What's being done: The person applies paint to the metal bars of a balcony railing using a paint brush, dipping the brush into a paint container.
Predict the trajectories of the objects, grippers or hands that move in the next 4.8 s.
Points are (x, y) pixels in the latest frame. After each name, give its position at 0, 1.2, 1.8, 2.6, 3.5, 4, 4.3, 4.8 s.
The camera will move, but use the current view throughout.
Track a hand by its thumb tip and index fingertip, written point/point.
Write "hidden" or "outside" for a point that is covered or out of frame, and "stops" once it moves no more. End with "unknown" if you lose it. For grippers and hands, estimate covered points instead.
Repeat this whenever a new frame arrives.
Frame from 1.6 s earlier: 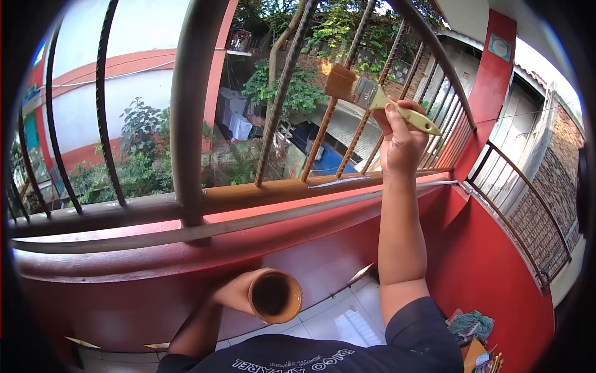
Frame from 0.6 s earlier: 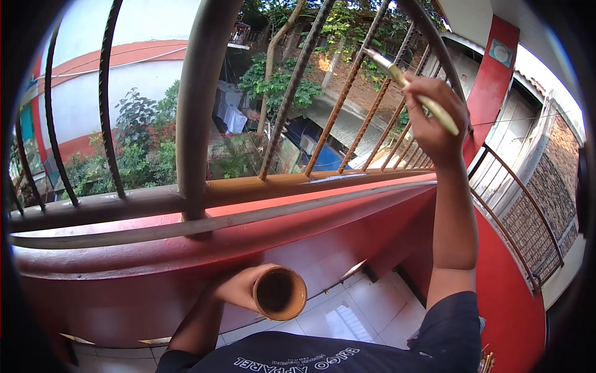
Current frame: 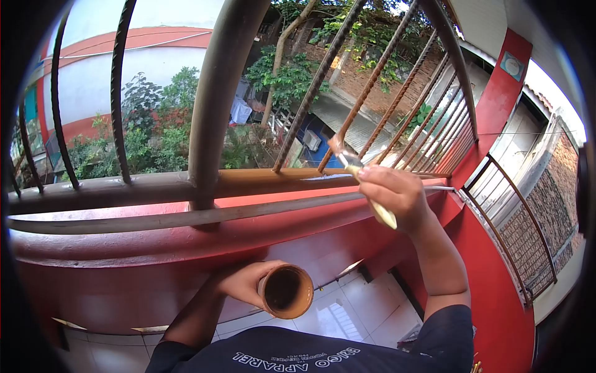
paint brush with pale yellow handle: (359, 174) (419, 113) (428, 98) (434, 92) (447, 79) (424, 73) (366, 124) (363, 124)
left hand: (275, 317)/(299, 276) (275, 315)/(293, 269) (272, 312)/(288, 266) (273, 317)/(293, 266) (275, 316)/(294, 269) (277, 317)/(297, 272) stops
right hand: (369, 189)/(365, 186) (424, 117)/(431, 113) (436, 101)/(439, 97) (432, 90)/(440, 89) (442, 92)/(446, 85) (426, 84)/(426, 75) (375, 131)/(370, 121) (378, 135)/(371, 127)

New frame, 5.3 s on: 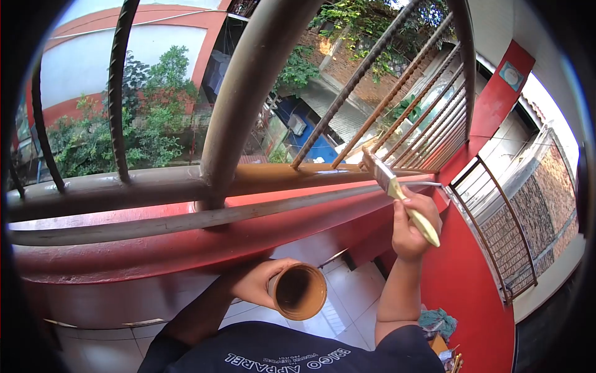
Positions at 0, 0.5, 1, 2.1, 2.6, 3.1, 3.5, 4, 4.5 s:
paint brush with pale yellow handle: (397, 192) (391, 172) (404, 178) (435, 138) (433, 186) (377, 260) (363, 260) (368, 255) (399, 219)
plastic cup of brown paint: (297, 290) (292, 286) (292, 283) (309, 268) (311, 265) (333, 275) (319, 275) (316, 272) (323, 262)
left hand: (289, 317)/(310, 274) (290, 307)/(304, 265) (293, 300)/(300, 264) (313, 301)/(315, 255) (329, 290)/(309, 247) (335, 287)/(328, 257) (318, 288)/(311, 257) (315, 284)/(308, 255) (332, 281)/(319, 241)
right hand: (399, 200)/(406, 199) (396, 180)/(403, 177) (405, 183)/(412, 181) (431, 142)/(438, 143) (438, 186)/(444, 179) (375, 263)/(379, 256) (367, 261)/(371, 252) (373, 255)/(378, 246) (413, 223)/(416, 216)

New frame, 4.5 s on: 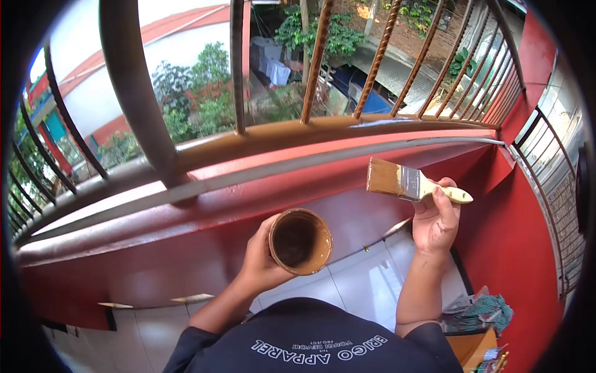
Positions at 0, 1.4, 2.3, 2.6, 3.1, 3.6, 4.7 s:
paint brush with pale yellow handle: (418, 185) (423, 33) outside (415, 66) (413, 71) (430, 91) (449, 42)
plastic cup of brown paint: (299, 242) (274, 246) (271, 243) (275, 246) (274, 246) (279, 249) (279, 252)
left hand: (315, 266)/(292, 215) (269, 282)/(289, 231) (266, 280)/(285, 233) (270, 282)/(291, 224) (268, 280)/(287, 223) (272, 283)/(297, 227) (271, 266)/(299, 235)
right hand: (438, 190)/(444, 179) (425, 33)/(434, 31) outside (415, 68)/(422, 65) (414, 66)/(420, 62) (432, 91)/(439, 88) (458, 41)/(455, 55)

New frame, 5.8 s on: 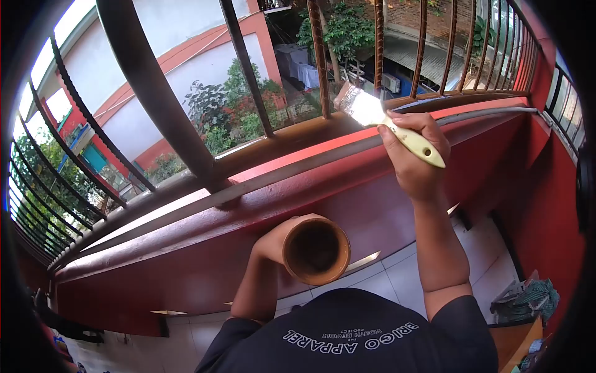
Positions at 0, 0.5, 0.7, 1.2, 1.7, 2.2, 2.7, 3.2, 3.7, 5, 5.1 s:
paint brush with pale yellow handle: (384, 119) (377, 123) (362, 126) (379, 113) (382, 125) (361, 119) (369, 118) (366, 125) (395, 109) (400, 126) (425, 130)
plastic cup of brown paint: (315, 250) (315, 255) (317, 256) (316, 254) (315, 255) (312, 254) (314, 256) (312, 254) (310, 245) (309, 236) (310, 235)
left hand: (295, 275)/(328, 223) (302, 283)/(331, 231) (306, 280)/(330, 234) (306, 278)/(328, 232) (303, 277)/(328, 230) (296, 275)/(330, 229) (301, 276)/(331, 233) (298, 276)/(329, 230) (292, 229)/(325, 221) (299, 249)/(321, 214) (300, 246)/(321, 212)
right hand: (385, 127)/(396, 121) (381, 132)/(391, 126) (369, 132)/(377, 123) (393, 124)/(403, 113) (391, 138)/(401, 131) (367, 131)/(373, 127) (380, 130)/(388, 124) (374, 134)/(381, 130) (396, 119)/(404, 114) (399, 128)/(410, 125) (431, 140)/(443, 134)

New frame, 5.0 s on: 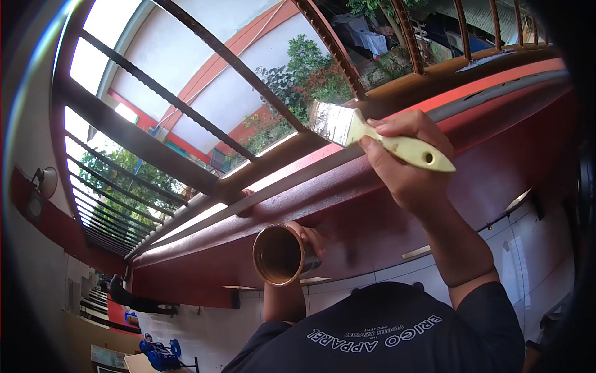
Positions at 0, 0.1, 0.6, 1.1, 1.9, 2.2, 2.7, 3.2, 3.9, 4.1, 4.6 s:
paint brush with pale yellow handle: (367, 135) (409, 135) (432, 143) (426, 149) (466, 291) (441, 362) (414, 335) (472, 371) outside outside outside
plastic cup of brown paint: (284, 255) (285, 254) (281, 253) (285, 257) (300, 275) (298, 295) (280, 310) (323, 340) outside outside outside
left hand: (271, 266)/(302, 233) (272, 264)/(303, 230) (286, 269)/(313, 230) (284, 273)/(314, 238) (289, 300)/(313, 266) (287, 312)/(309, 290) (276, 330)/(291, 304) (315, 363)/(340, 327) outside/(425, 363) outside outside/(387, 366)
right hand: (368, 138)/(382, 131) (420, 150)/(443, 138) (453, 156)/(467, 140) (445, 166)/(463, 152) (473, 307)/(471, 307) outside (416, 331)/(427, 325) (476, 368)/(476, 369) outside outside outside

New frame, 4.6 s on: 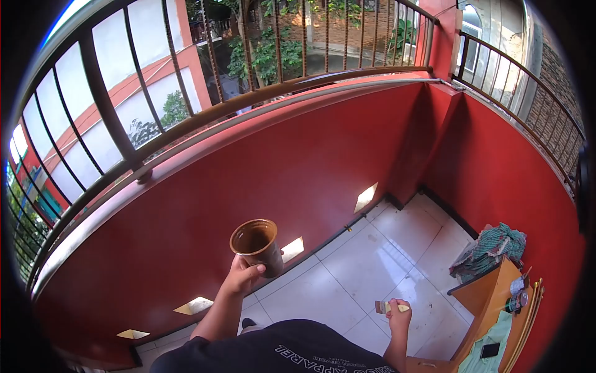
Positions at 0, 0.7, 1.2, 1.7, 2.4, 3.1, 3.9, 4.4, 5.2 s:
paint brush with pale yellow handle: (391, 308) (314, 269) (220, 218) (219, 215) (225, 221) (175, 237) (232, 248) (281, 238) (165, 129)
plastic cup of brown paint: (257, 246) (182, 251) (182, 226) (197, 228) (210, 236) (200, 255) (216, 264) (217, 252) hidden
left hand: (263, 271)/(268, 240) (184, 278)/(189, 242) (181, 247)/(184, 212) (199, 239)/(195, 214) (212, 250)/(207, 221) (203, 266)/(196, 237) (222, 275)/(206, 248) (230, 269)/(209, 239) unknown
right hand: (393, 300)/(391, 305) (313, 264)/(318, 266) (221, 220)/(221, 213) (220, 204)/(223, 202) (227, 210)/(229, 207) (177, 235)/(175, 232) (232, 237)/(235, 235) (294, 229)/(291, 232) (168, 130)/(172, 127)

